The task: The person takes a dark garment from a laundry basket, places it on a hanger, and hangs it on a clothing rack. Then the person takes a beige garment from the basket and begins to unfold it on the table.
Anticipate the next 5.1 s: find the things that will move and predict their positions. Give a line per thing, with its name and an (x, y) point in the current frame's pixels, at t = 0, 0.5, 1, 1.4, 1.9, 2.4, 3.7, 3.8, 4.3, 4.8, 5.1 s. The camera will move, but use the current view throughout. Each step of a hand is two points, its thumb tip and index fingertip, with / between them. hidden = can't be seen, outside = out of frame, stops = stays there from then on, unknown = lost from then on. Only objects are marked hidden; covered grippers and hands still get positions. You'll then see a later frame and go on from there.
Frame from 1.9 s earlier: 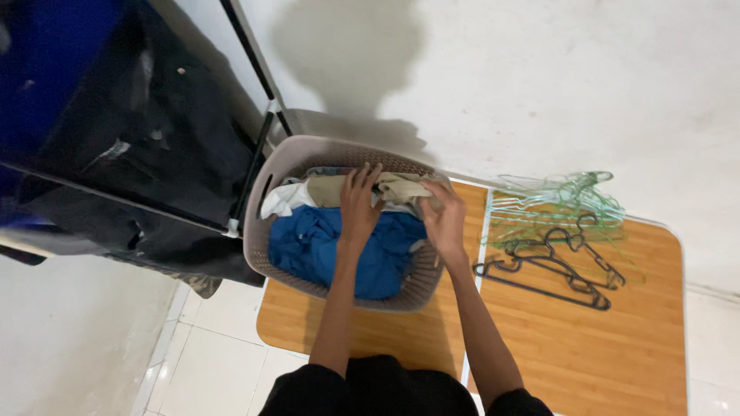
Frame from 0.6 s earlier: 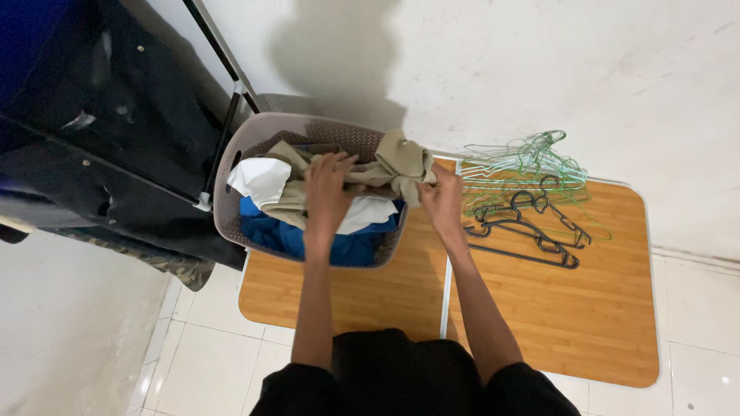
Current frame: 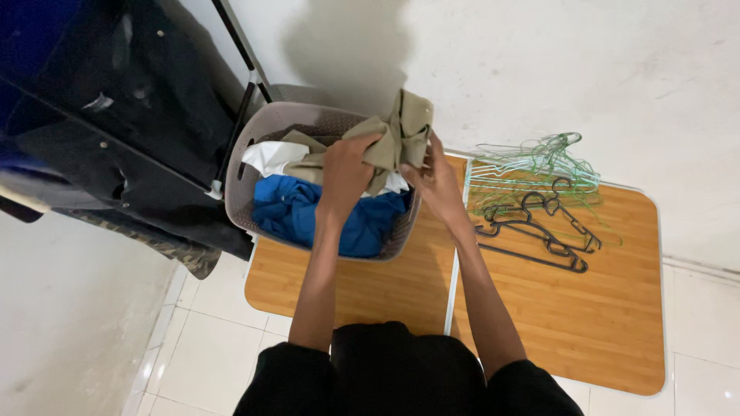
beige trousers with white pockets: (368, 150) (355, 165) (363, 174) (355, 173) (357, 146) (368, 159) (402, 175) (401, 176) (419, 177) (430, 181) (464, 198)
left hand: (367, 158)/(379, 135) (395, 194)/(386, 165) (335, 192)/(336, 166) (331, 185)/(335, 183) (370, 163)/(371, 145) (397, 185)/(393, 161) (429, 202)/(438, 187) (433, 205)/(442, 184) (398, 218)/(392, 175) (393, 183)/(396, 177) (427, 186)/(429, 181)
right hand: (403, 168)/(425, 131) (399, 184)/(401, 155) (416, 177)/(417, 154) (409, 178)/(413, 146) (374, 195)/(415, 132) (427, 184)/(436, 155) (453, 193)/(496, 161) (464, 190)/(492, 166) (509, 199)/(522, 174) (523, 201)/(537, 178) (552, 217)/(570, 194)

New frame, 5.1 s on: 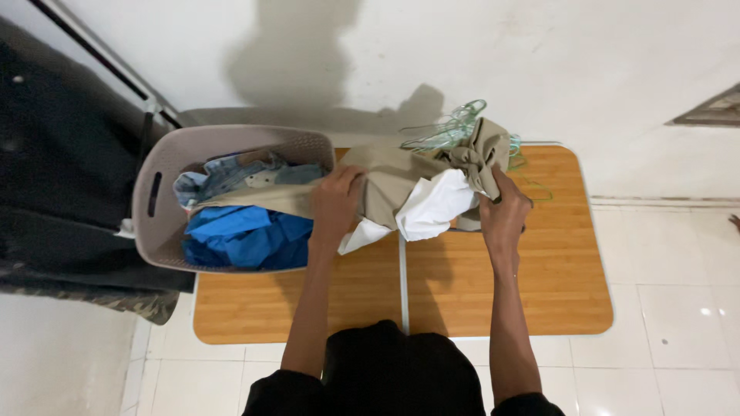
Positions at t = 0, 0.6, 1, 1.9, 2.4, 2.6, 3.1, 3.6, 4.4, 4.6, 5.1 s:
beige trousers with white pockets: (399, 185) (417, 201) (414, 206) (424, 213) (443, 221) (444, 226) (459, 237) (422, 238) (408, 244) (398, 251) (395, 249)
left hand: (360, 179)/(362, 173) (467, 199)/(471, 192) (467, 203)/(471, 196) (365, 186)/(365, 179) (477, 211)/(480, 202) (483, 216)/(488, 206) (430, 217)/(429, 204) (431, 228)/(424, 212) (403, 228)/(403, 212) (433, 247)/(413, 204) (419, 227)/(418, 217)
right hand: (484, 190)/(496, 166) (482, 221)/(493, 187) (458, 230)/(480, 194) (504, 220)/(514, 204) (496, 225)/(510, 202) (496, 226)/(509, 206) (485, 235)/(492, 210) (436, 229)/(448, 209) (469, 204)/(476, 216) (475, 197)/(480, 214) (496, 197)/(488, 193)

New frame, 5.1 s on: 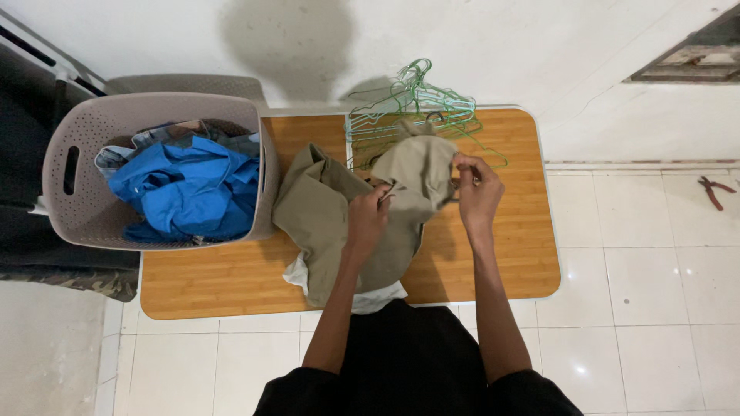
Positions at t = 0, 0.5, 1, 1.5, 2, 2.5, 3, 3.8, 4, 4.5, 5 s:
beige trousers with white pockets: (365, 220) (358, 221) (366, 222) (376, 213) (360, 227) (375, 211) (382, 199) (375, 183) (374, 176) (382, 200) (381, 195)
left hand: (389, 197)/(388, 187) (380, 187)/(379, 181) (375, 181)/(356, 166) (352, 200)/(347, 199) (381, 181)/(377, 177) (380, 203)/(372, 178) (376, 216)/(372, 207) (404, 166)/(394, 138) (411, 213)/(392, 176) (365, 166)/(367, 164) (367, 168)/(362, 159)
right hand: (465, 165)/(457, 161) (392, 215)/(397, 186) (387, 200)/(389, 199) (427, 177)/(426, 177) (376, 218)/(388, 191) (398, 181)/(399, 178) (428, 155)/(433, 154) (420, 185)/(415, 169) (429, 174)/(426, 157) (420, 188)/(424, 180) (428, 161)/(431, 167)

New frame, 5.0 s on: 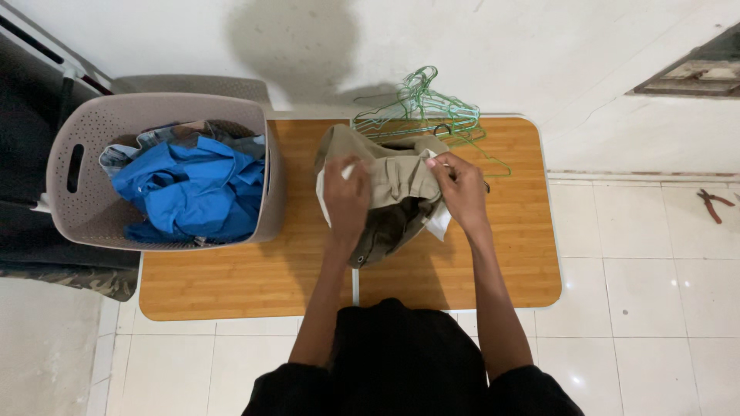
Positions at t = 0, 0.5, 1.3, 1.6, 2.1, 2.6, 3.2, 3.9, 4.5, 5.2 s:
beige trousers with white pockets: (384, 194) (385, 196) (389, 205) (384, 201) (382, 195) (383, 195) (388, 197) (395, 201) (386, 205) (393, 213)
left hand: (370, 168)/(365, 159) (386, 177)/(393, 160) (361, 160)/(357, 147) (399, 188)/(401, 171) (402, 181)/(407, 168) (393, 172)/(390, 165) (386, 193)/(382, 177) (368, 185)/(367, 174) (350, 173)/(351, 164) (386, 199)/(386, 174)
right hand: (430, 161)/(433, 168) (432, 159)/(437, 162) (428, 174)/(437, 165) (428, 165)/(435, 161) (406, 195)/(421, 191) (423, 183)/(429, 179) (440, 168)/(441, 168) (449, 173)/(451, 167) (423, 195)/(429, 191) (435, 171)/(443, 175)

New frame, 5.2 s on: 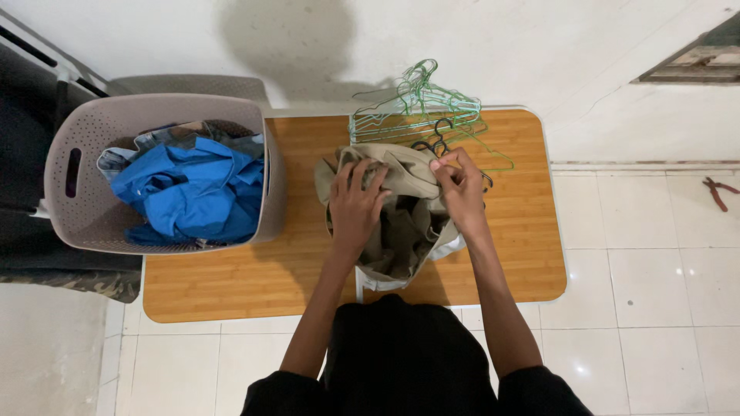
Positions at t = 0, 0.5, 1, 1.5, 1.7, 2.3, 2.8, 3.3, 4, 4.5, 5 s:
beige trousers with white pockets: (391, 208) (393, 208) (384, 194) (383, 194) (382, 200) (381, 202) (378, 202) (389, 200) (392, 208) stops
left hand: (384, 194)/(383, 169) (371, 176)/(372, 169) (371, 163)/(368, 157) (333, 153)/(329, 149) (326, 147)/(323, 142) (381, 174)/(383, 157) (357, 167)/(358, 157) (348, 167)/(347, 159) (358, 158)/(350, 148) (380, 190)/(384, 166) (381, 185)/(381, 177)
right hand: (433, 164)/(441, 168) (440, 167)/(446, 169) (418, 194)/(438, 187) (436, 187)/(436, 183) (435, 186)/(439, 185) (437, 178)/(442, 180) (429, 199)/(431, 182) (454, 177)/(452, 169) (428, 183)/(434, 170) (440, 171)/(441, 166) (448, 169)/(455, 161)

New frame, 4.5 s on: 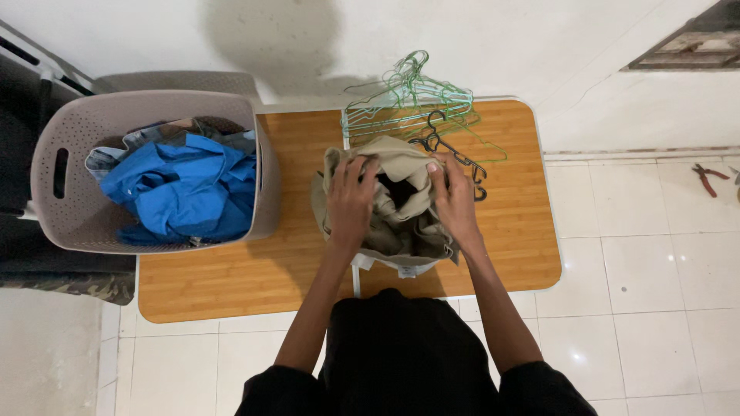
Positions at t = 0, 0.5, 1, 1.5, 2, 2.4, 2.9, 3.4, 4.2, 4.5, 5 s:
beige trousers with white pockets: (387, 202) (388, 201) (381, 198) (380, 202) (389, 206) (372, 197) (374, 193) (384, 195) (389, 196) (388, 200) (372, 198)
left hand: (372, 187)/(376, 162) (373, 181)/(373, 174) (359, 174)/(356, 164) (373, 191)/(358, 165) (366, 193)/(364, 185) (365, 182)/(361, 175) (352, 177)/(361, 169) (410, 207)/(396, 191) (383, 212)/(385, 196) (377, 208)/(382, 199) (369, 174)/(367, 173)
right hand: (432, 166)/(433, 161) (440, 163)/(447, 155) (423, 184)/(424, 175) (433, 168)/(435, 172) (450, 164)/(451, 168) (409, 192)/(416, 173) (424, 175)/(423, 170) (436, 154)/(436, 157) (441, 157)/(440, 161) (442, 160)/(442, 163) (436, 168)/(442, 164)

